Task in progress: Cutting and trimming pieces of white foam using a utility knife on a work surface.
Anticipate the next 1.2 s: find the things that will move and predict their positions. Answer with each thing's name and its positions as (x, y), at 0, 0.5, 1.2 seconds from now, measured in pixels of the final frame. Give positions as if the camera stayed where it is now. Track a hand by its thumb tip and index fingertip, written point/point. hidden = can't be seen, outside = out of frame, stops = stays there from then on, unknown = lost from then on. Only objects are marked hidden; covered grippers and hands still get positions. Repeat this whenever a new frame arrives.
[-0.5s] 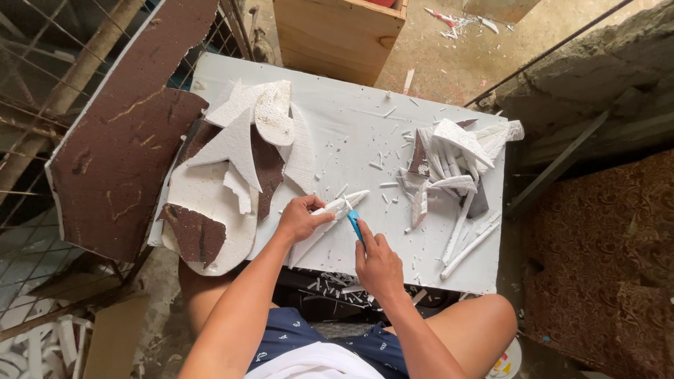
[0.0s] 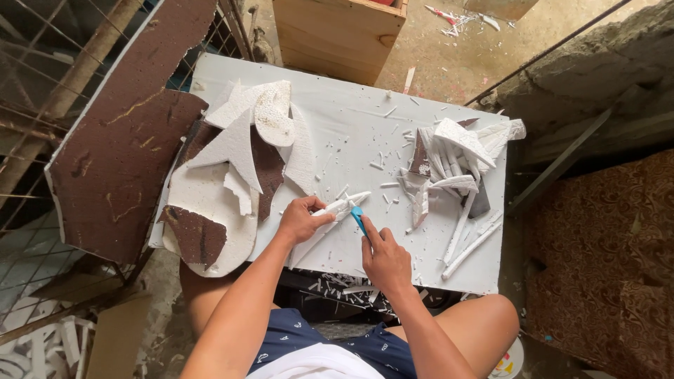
blue utility knife: (358, 217) (364, 214) (372, 208)
right hand: (366, 239)/(363, 218) (373, 238)/(369, 217) (379, 229)/(377, 209)

